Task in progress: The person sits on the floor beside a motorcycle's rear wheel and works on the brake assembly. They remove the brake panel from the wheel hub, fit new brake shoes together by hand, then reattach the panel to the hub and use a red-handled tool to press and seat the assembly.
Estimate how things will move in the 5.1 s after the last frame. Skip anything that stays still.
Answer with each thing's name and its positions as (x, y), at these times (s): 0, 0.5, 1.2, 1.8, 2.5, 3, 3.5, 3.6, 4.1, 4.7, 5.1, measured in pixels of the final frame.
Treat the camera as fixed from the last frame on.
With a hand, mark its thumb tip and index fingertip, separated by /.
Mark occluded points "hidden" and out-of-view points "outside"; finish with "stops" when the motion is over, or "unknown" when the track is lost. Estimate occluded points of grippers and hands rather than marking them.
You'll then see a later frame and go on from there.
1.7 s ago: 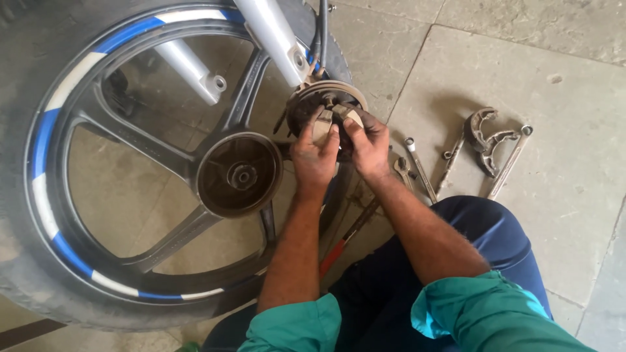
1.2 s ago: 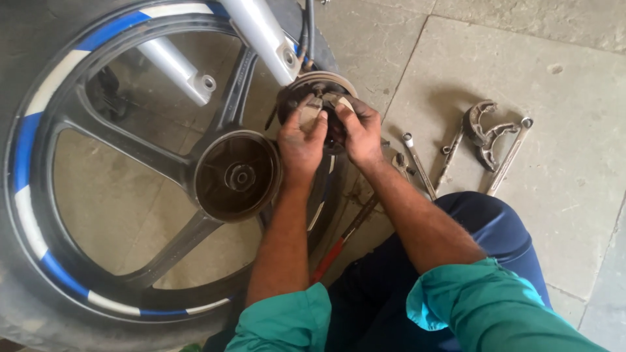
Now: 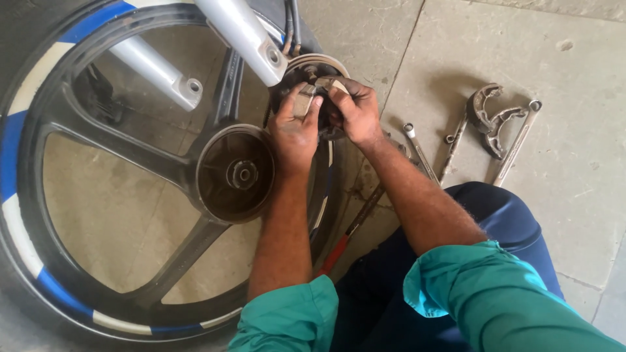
round drum brake panel with brake shoes: (313, 90) (315, 89) (317, 89) (322, 83) (326, 84) (328, 86) (330, 84) (329, 89) (335, 87) (337, 92) (347, 103)
left hand: (320, 98)/(308, 83) (318, 90)/(305, 76) (321, 84)/(302, 74) (322, 84)/(305, 70) (325, 83)/(309, 64) (324, 86)/(300, 61) (327, 81)/(297, 56) (326, 83)/(297, 59) (333, 76)/(293, 49) (330, 83)/(299, 57) (329, 92)/(300, 66)
right hand: (333, 90)/(322, 85) (334, 85)/(325, 81) (331, 75)/(324, 79) (334, 78)/(328, 76) (339, 72)/(332, 76) (337, 75)/(338, 77) (337, 72)/(364, 41) (331, 77)/(353, 39) (333, 83)/(343, 62) (344, 97)/(346, 70) (357, 103)/(358, 72)

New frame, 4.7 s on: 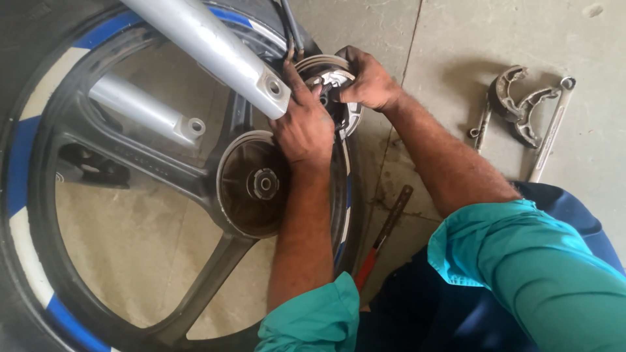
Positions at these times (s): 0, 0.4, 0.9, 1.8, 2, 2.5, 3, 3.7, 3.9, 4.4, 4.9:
round drum brake panel with brake shoes: (328, 94) (338, 105) (350, 111) (350, 146) (346, 143) (330, 154) (338, 139) (339, 126) (340, 137) (332, 134) (334, 132)
long silver ring spanner: (552, 130) (552, 130) (552, 130) (552, 130) (552, 130) (552, 130) (504, 66) (418, 225) (404, 209) (448, 212) (430, 210)
left hand: (319, 86)/(282, 62) (318, 95)/(285, 70) (314, 107)/(306, 89) (323, 223)/(329, 164) (308, 180)/(331, 151) (287, 201)/(306, 159) (297, 186)/(317, 151) (299, 179)/(318, 145) (301, 184)/(316, 149) (292, 186)/(307, 146) (292, 183)/(311, 146)
right hand: (336, 97)/(335, 68) (349, 104)/(347, 71) (363, 108)/(368, 60) (371, 144)/(359, 93) (364, 144)/(360, 95) (441, 130)/(445, 131) (484, 106)/(481, 98) (394, 273)/(381, 258) (398, 262)/(387, 245) (410, 263)/(406, 252) (426, 288)/(409, 236)

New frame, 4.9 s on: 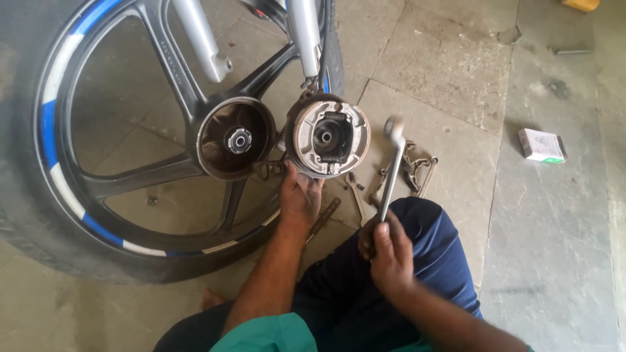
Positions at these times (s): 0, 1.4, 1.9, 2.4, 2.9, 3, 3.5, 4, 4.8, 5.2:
round drum brake panel with brake shoes: (328, 136) (322, 137) (321, 137) (324, 144) (325, 141) (324, 141) (324, 143) (327, 146) (347, 141) (347, 138)
long silver ring spanner: (390, 181) (379, 147) (372, 142) (368, 147) (334, 215) (347, 209) (347, 213) (481, 154) (476, 225) (476, 225)
left hand: (286, 161)/(302, 145) (285, 165)/(301, 148) (301, 171)/(302, 151) (291, 167)/(305, 151) (289, 166)/(303, 154) (288, 166)/(301, 150) (287, 166)/(301, 150) (288, 169)/(303, 153) (303, 172)/(323, 152) (306, 168)/(330, 154)
right hand: (385, 224)/(374, 198) (372, 182)/(359, 174) (363, 187)/(351, 180) (365, 195)/(350, 182) (339, 252)/(328, 240) (345, 249)/(334, 237) (353, 248)/(342, 237) (476, 184)/(474, 182) (435, 139)/(402, 136) (400, 140)/(352, 127)

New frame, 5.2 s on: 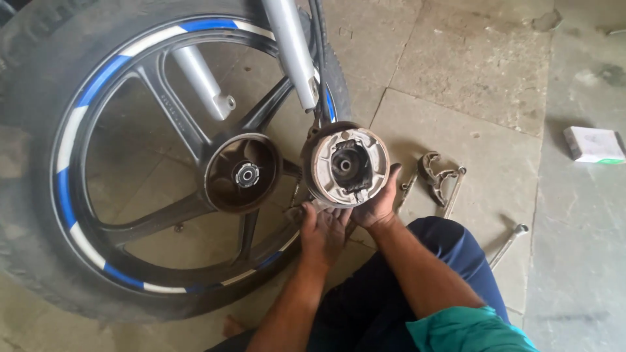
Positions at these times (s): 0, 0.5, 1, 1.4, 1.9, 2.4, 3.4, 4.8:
round drum brake panel with brake shoes: (345, 165) (351, 172) (363, 168) (365, 156) (350, 152) (330, 152) (306, 160) (295, 158)
motorcycle wheel with blue and white rim stripes: (245, 174) (245, 174) (245, 174) (245, 174) (245, 174) (250, 162) (267, 165) (261, 167)
left hand: (302, 202)/(330, 182) (305, 208)/(304, 200) (312, 200)/(315, 195) (327, 202)/(312, 191) outside (156, 291)/(11, 286) (241, 286)/(131, 281) (247, 277)/(130, 281)
right hand: (403, 166)/(352, 152) (401, 161)/(359, 150) (412, 157)/(369, 142) (395, 152)/(352, 146) (356, 171)/(351, 153) (348, 160)/(347, 132) (308, 182)/(334, 145) (312, 198)/(307, 137)

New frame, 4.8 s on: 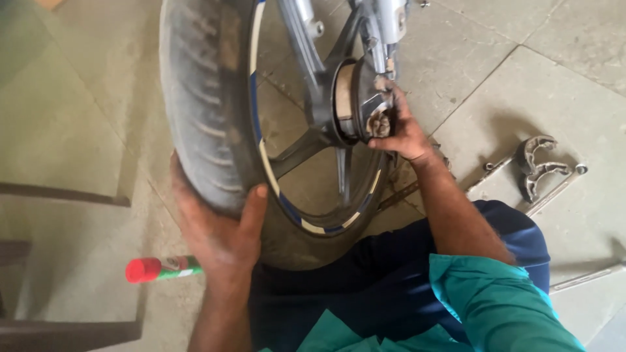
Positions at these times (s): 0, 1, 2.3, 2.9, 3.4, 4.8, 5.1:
round drum brake panel with brake shoes: (365, 102) (353, 107) (356, 112) (348, 114) (354, 117) (398, 101) (421, 115)
motorcycle wheel with blue and white rim stripes: (328, 103) (322, 104) (325, 106) (325, 108) (330, 110) (312, 107) (312, 107)
left hand: (264, 187)/(173, 154) (246, 188)/(162, 149) (244, 191)/(167, 157) (230, 188)/(160, 160) (227, 188)/(164, 159) (363, 130)/(372, 122) (378, 139)/(395, 127)
right hand: (370, 148)/(385, 81) (359, 155)/(373, 95) (355, 157)/(373, 98) (347, 161)/(369, 106) (344, 164)/(372, 106) (420, 143)/(385, 137) (420, 174)/(412, 154)

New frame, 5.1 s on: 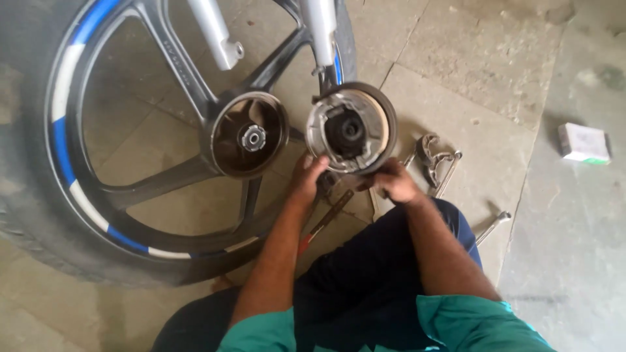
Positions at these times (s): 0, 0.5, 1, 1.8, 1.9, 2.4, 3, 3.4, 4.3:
round drum brake panel with brake shoes: (352, 129) (340, 128) (340, 128) (337, 127) (338, 128) (336, 124) stops
red and black hacksaw blade: (323, 223) (323, 223) (325, 223) (428, 143) (399, 138) (371, 111) (365, 89) (341, 112) (310, 142)
left hand: (321, 157)/(328, 143) (300, 154)/(310, 145) (297, 153)/(306, 145) (300, 157)/(311, 150) (300, 154)/(315, 147) (302, 155)/(323, 144) (301, 154)/(328, 144) (298, 154)/(326, 142) (304, 154)/(334, 147)
right hand: (364, 183)/(351, 165) (336, 201)/(340, 189) (349, 207)/(350, 198) (429, 216)/(451, 175) (390, 219)/(416, 173) (365, 189)/(389, 148) (361, 171)/(389, 132) (342, 195)/(368, 157) (330, 214)/(353, 173)

